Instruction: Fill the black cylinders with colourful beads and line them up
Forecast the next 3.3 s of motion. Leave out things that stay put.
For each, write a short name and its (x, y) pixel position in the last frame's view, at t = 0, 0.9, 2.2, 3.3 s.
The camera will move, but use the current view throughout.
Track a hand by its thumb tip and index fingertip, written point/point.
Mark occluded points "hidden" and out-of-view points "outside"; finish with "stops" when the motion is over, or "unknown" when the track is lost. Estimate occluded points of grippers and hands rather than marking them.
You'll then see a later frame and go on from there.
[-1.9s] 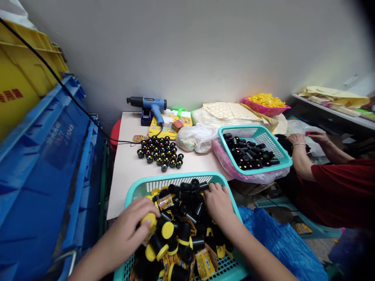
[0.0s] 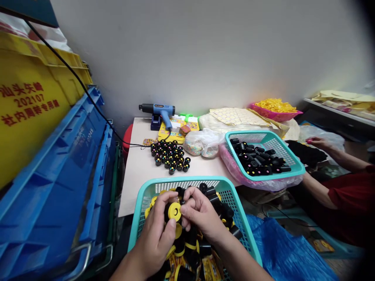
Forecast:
black cylinder with beads: (169, 212) (180, 215) hidden hidden
round yellow lid: (175, 212) (184, 217) hidden hidden
black cylinder with beads: (158, 162) (158, 162) (155, 160) (160, 210)
round yellow lid: hidden hidden (215, 194) (166, 207)
left hand: (171, 217)/(175, 195) (178, 227)/(179, 201) (161, 163)/(157, 160) (161, 215)/(170, 193)
right hand: (181, 207)/(185, 202) (192, 219)/(170, 212) (220, 195)/(218, 199) (170, 201)/(176, 205)

